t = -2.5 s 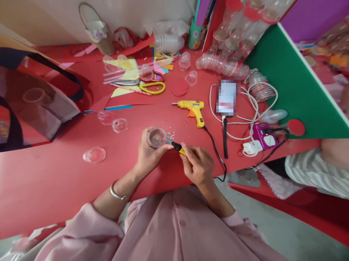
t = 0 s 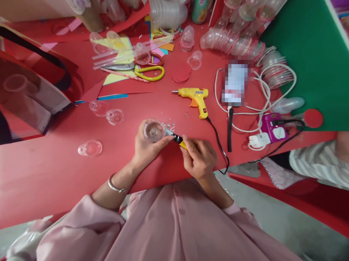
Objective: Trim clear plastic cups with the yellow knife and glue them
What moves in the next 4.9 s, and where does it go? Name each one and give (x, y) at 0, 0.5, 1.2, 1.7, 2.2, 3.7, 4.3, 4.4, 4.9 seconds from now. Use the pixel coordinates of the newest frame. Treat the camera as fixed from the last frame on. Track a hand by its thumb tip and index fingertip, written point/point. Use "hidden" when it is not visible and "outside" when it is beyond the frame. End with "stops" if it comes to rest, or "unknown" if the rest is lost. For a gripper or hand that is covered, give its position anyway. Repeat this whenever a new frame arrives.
left hand: (174, 137)/(157, 123) (173, 142)/(154, 121) (174, 142)/(154, 124) (173, 143)/(151, 123) (175, 148)/(154, 124) (174, 145)/(156, 126) (173, 144)/(157, 127) (173, 144)/(157, 127) (175, 141)/(159, 129)

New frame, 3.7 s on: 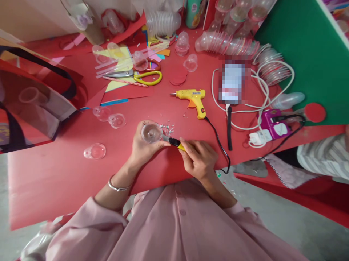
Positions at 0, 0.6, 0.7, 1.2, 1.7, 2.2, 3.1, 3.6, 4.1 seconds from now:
small clear plastic cup: (151, 133) (151, 133) (151, 133) (153, 134) (157, 135) (156, 135) (153, 134) (157, 134) (160, 132)
yellow utility knife: (182, 147) (182, 147) (182, 147) (183, 145) (200, 139) (202, 147) stops
left hand: (173, 145)/(155, 127) (172, 144)/(156, 129) (172, 144)/(156, 129) (174, 141)/(158, 131) (171, 141)/(159, 129) (163, 137)/(157, 130) (159, 132)/(154, 124) (155, 139)/(158, 119) (164, 139)/(156, 129)
right hand: (183, 149)/(180, 137) (182, 149)/(180, 137) (182, 149)/(180, 137) (183, 147)/(182, 135) (186, 142)/(189, 130) (166, 134)/(165, 134) (175, 139)/(166, 134) (160, 140)/(154, 126) (163, 141)/(168, 114)

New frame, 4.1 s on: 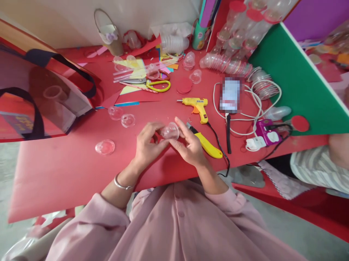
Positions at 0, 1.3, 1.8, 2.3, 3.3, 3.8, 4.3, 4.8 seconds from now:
left hand: (172, 137)/(166, 128) (172, 135)/(168, 123) (173, 139)/(175, 130) (174, 137)/(171, 125) (173, 136)/(171, 124) (175, 137)/(170, 124) (173, 135)/(168, 123) (172, 135)/(167, 123)
right hand: (171, 139)/(178, 116) (174, 135)/(172, 130) (178, 136)/(179, 143) (185, 134)/(179, 136) (179, 135)/(176, 134) stops

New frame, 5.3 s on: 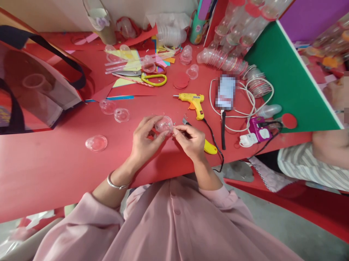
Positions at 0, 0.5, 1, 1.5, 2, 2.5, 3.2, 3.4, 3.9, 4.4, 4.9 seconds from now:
small clear plastic cup: (164, 125) (166, 126) (169, 131) (169, 131) (170, 130) (172, 129) (167, 130) stops
left hand: (168, 131)/(164, 118) (161, 124)/(164, 118) (164, 126)/(169, 124) (165, 128)/(168, 121) (166, 128)/(169, 121) (167, 128)/(169, 121) (170, 135)/(168, 124) (172, 138)/(170, 125) (175, 142)/(173, 127) (175, 140)/(172, 126) (167, 134)/(164, 123)
right hand: (174, 130)/(172, 131) (182, 126)/(178, 133) (178, 126)/(175, 130) (176, 128)/(173, 128) (178, 127)/(175, 128) (180, 126)/(176, 127) (178, 128)/(176, 120) (177, 128)/(173, 122) (178, 127)/(176, 126) (179, 127)/(176, 127) (185, 124)/(181, 123)

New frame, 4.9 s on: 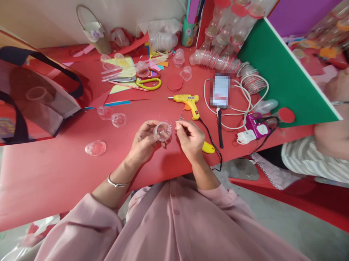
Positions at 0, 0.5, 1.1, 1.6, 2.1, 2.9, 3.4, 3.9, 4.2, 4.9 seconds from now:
small clear plastic cup: (162, 132) (161, 131) (164, 135) (162, 136) (159, 137) (161, 142) (157, 140) (159, 141) (161, 140) (155, 133)
yellow utility knife: (203, 144) (203, 144) (203, 144) (203, 144) (203, 144) (203, 144) (203, 144) (203, 144) (203, 144) (195, 138)
left hand: (162, 136)/(159, 125) (158, 131)/(160, 126) (162, 129)/(165, 128) (160, 129)/(164, 130) (155, 123)/(164, 130) (156, 123)/(164, 142) (152, 120)/(162, 140) (156, 122)/(164, 142) unknown
right hand: (179, 125)/(175, 124) (175, 126)/(172, 124) (170, 130)/(166, 128) (169, 131)/(165, 132) (171, 130)/(168, 131) (169, 131)/(167, 136) (165, 137)/(164, 137) (166, 137)/(166, 137) (166, 134)/(166, 135) (193, 140)/(195, 130)

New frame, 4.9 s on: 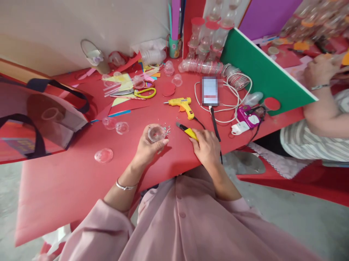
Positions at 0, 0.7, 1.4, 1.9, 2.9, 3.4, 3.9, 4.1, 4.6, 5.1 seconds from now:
small clear plastic cup: (156, 133) (153, 137) (151, 138) (151, 136) (150, 135) (151, 136) (149, 136) stops
yellow utility knife: (193, 134) (183, 146) (183, 146) (181, 147) (179, 145) (179, 144) (179, 144) (179, 143) (186, 141) (180, 145)
left hand: (169, 139)/(160, 129) (169, 142)/(159, 135) (170, 143)/(159, 136) (169, 143)/(157, 136) (167, 140)/(157, 134) (168, 140)/(158, 133) (167, 140)/(157, 135) (167, 138)/(157, 135) (166, 137)/(157, 135) (163, 135)/(151, 126)
right hand: (191, 138)/(192, 128) (187, 151)/(181, 139) (187, 151)/(182, 140) (186, 152)/(181, 141) (185, 150)/(180, 139) (186, 149)/(180, 139) (184, 150)/(178, 138) (183, 149)/(179, 137) (189, 146)/(186, 135) (184, 150)/(179, 141)

